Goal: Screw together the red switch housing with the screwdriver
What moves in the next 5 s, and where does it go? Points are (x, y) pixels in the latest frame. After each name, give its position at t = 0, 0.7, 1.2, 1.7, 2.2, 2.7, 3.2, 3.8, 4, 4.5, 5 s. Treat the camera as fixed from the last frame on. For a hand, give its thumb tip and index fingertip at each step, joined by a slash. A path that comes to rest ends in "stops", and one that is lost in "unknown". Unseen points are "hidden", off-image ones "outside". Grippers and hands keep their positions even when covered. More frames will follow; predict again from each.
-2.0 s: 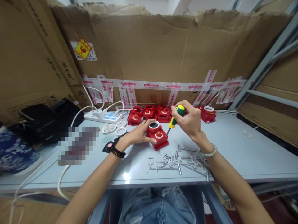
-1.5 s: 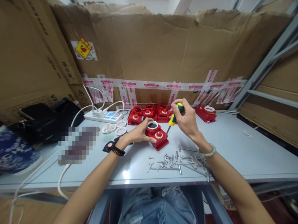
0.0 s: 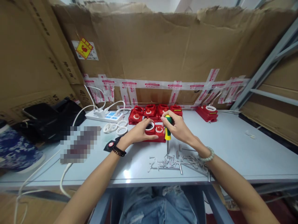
green and yellow screwdriver: (168, 132) (174, 126) (178, 118) (175, 119) (172, 120) (170, 119) (169, 122) stops
right hand: (162, 119)/(163, 120) (173, 110)/(173, 111) (184, 102)/(184, 103) (178, 105)/(178, 106) (170, 110)/(170, 107) (170, 108)/(171, 107) (168, 111)/(163, 101) (163, 115)/(159, 106) (166, 114)/(159, 101) (169, 110)/(162, 100) (169, 113)/(161, 104)

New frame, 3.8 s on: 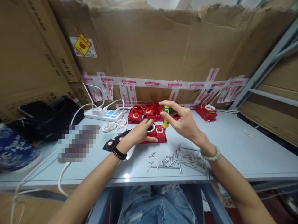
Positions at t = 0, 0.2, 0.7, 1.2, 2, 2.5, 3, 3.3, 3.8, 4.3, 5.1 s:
green and yellow screwdriver: (166, 120) (165, 120) (166, 119) (166, 120) (168, 120) (168, 121) (172, 119) (172, 119) (170, 118) (169, 122) (168, 123)
right hand: (163, 114)/(159, 104) (166, 112)/(159, 100) (169, 109)/(162, 99) (169, 111)/(161, 103) (170, 109)/(166, 104) (169, 116)/(161, 110) (171, 106)/(172, 105) (170, 107)/(173, 105) (170, 106)/(176, 106) (171, 115)/(163, 107) (168, 120)/(160, 111)

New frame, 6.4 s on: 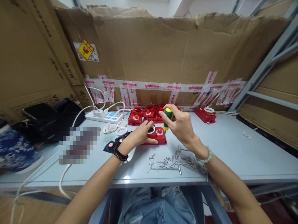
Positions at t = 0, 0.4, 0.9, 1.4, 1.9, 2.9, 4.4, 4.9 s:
red switch housing with white ring: (156, 135) (156, 135) (156, 135) (156, 134) (150, 120) (158, 116) (158, 126) (156, 124)
green and yellow screwdriver: (166, 123) (167, 123) (170, 122) (173, 122) (191, 117) (183, 122) (208, 130) (188, 125)
thin white cord: hidden hidden hidden hidden hidden hidden (189, 131) (176, 132)
left hand: (157, 142)/(155, 127) (157, 143)/(155, 127) (157, 142)/(154, 127) (159, 138)/(154, 127) (153, 118)/(144, 115) (156, 120)/(145, 105) (159, 135)/(157, 117) (158, 133)/(155, 116)
right hand: (160, 113)/(162, 110) (163, 111)/(166, 112) (169, 109)/(171, 112) (172, 110)/(177, 115) (197, 100)/(198, 105) (173, 119)/(173, 121) (192, 127)/(193, 128) (180, 127)/(179, 127)

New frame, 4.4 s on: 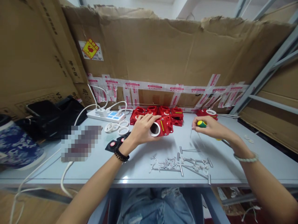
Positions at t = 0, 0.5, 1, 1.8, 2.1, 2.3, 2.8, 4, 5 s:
green and yellow screwdriver: (210, 132) (190, 126) (185, 133) (190, 131) (191, 132) (192, 132) (191, 133) (190, 132) (189, 131)
thin white cord: (191, 133) (178, 133) (177, 137) (179, 134) (179, 133) (180, 134) (180, 134) (177, 132) (177, 134)
right hand: (195, 129)/(196, 130) (182, 128)/(181, 129) (178, 136)/(175, 135) (175, 129)/(176, 129) (175, 129)/(175, 129) (176, 128)/(178, 129) (175, 130)/(177, 131) (176, 125)/(174, 125) (174, 129)/(172, 128)

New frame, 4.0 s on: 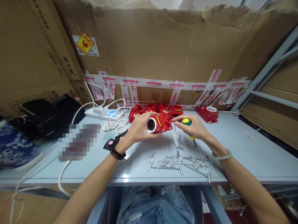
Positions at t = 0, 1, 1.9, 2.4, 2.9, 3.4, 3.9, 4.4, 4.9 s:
green and yellow screwdriver: (189, 129) (189, 129) (188, 128) (185, 127) (193, 119) (195, 114) (193, 114) (191, 115) (186, 112)
thin white cord: (176, 129) (176, 132) (175, 134) (174, 133) (175, 129) (172, 133) (173, 134) (172, 134) (169, 132)
left hand: (160, 134)/(158, 115) (160, 135)/(158, 115) (160, 135)/(159, 116) (161, 133)/(158, 115) (161, 130)/(156, 113) (160, 132)/(157, 115) (161, 133)/(158, 116) (160, 132)/(156, 115) (157, 128)/(153, 113)
right hand: (175, 123)/(173, 123) (173, 127)/(171, 126) (172, 129)/(173, 128) (171, 126)/(172, 128) (182, 115)/(184, 118) (206, 107)/(215, 102) (203, 107)/(213, 103) (201, 107)/(211, 104) (196, 105)/(196, 106)

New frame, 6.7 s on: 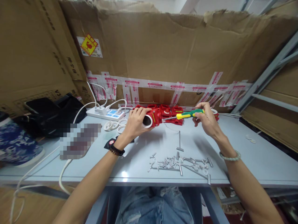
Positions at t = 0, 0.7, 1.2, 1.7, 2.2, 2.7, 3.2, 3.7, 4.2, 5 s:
red switch housing with white ring: (152, 118) (149, 117) (149, 119) (149, 118) (148, 117) (148, 118) (149, 119) (149, 118) (149, 118) (157, 124)
green and yellow screwdriver: (183, 116) (181, 117) (178, 119) (178, 119) (178, 118) (178, 118) (178, 118) (180, 117) (192, 116) (179, 129)
thin white cord: (169, 126) (169, 125) (167, 126) (167, 126) (166, 125) (166, 125) (167, 125) (167, 124) (167, 124) (175, 139)
left hand: (153, 125)/(151, 111) (152, 123)/(149, 110) (149, 125)/(150, 112) (149, 125)/(149, 112) (150, 124)/(148, 111) (150, 125)/(148, 112) (150, 125)/(149, 112) (151, 126)/(149, 112) (151, 126)/(148, 112) (159, 134)/(157, 116)
right hand: (194, 112)/(197, 109) (190, 114)/(193, 113) (188, 111)/(195, 124) (185, 118)/(188, 117) (186, 114)/(189, 116) (188, 111)/(193, 124) (186, 113)/(189, 118) (190, 109)/(192, 120) (201, 106)/(203, 112) (171, 129)/(176, 133)

